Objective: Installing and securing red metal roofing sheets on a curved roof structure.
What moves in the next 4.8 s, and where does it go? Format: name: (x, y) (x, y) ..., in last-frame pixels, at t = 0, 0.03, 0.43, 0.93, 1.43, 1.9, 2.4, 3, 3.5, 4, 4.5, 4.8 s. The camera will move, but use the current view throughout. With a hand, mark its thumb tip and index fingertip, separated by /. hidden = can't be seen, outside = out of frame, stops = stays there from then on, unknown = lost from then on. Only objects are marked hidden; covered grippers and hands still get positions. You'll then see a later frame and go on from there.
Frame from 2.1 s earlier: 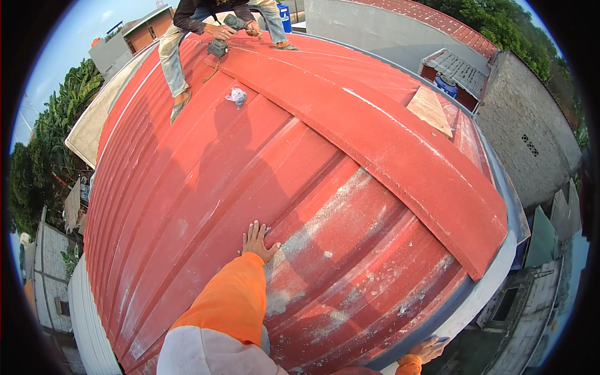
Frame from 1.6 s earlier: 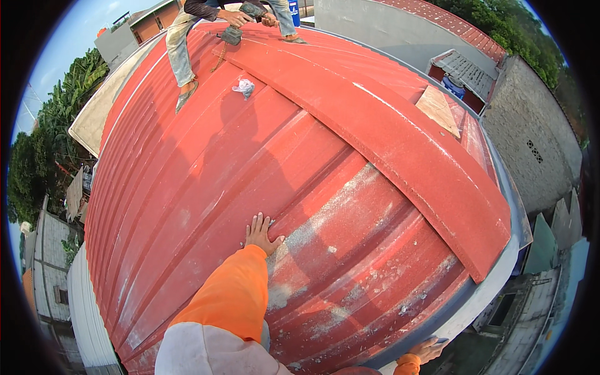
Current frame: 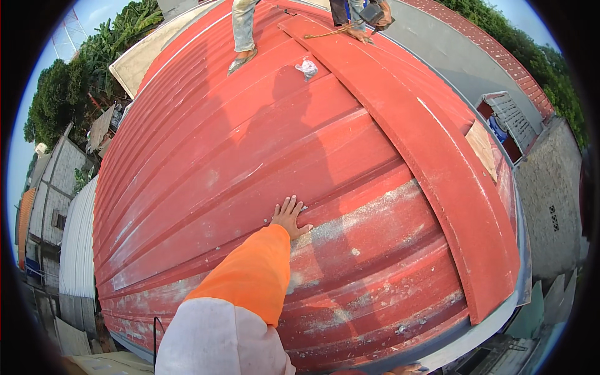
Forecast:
right hand: (402, 362)/(419, 361) (402, 362)/(418, 361) (397, 362)/(414, 361) (400, 364)/(414, 362) (393, 369)/(400, 368) (391, 369)/(394, 370) (389, 370)/(392, 371) (396, 368)/(401, 370) (392, 368)/(398, 367) (401, 364)/(416, 366) (404, 360)/(417, 364) (399, 364)/(411, 367)

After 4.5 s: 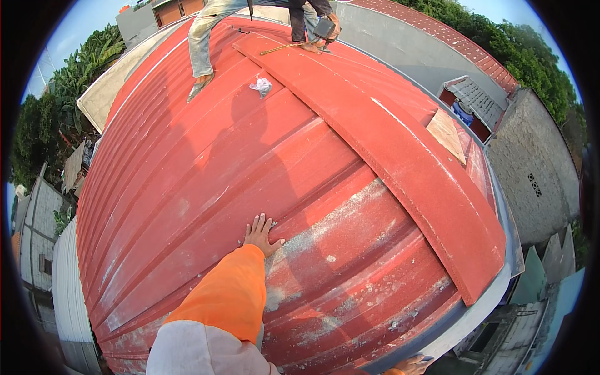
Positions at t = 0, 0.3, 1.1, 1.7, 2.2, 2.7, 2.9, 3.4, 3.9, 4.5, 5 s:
right hand: (408, 354)/(423, 356) (405, 359)/(418, 359) (408, 358)/(421, 359) (423, 358)/(436, 359) (423, 360)/(433, 364) (428, 357)/(434, 363) (428, 358)/(433, 363) (428, 357)/(435, 362) (427, 360)/(437, 363) (429, 358)/(438, 362) outside

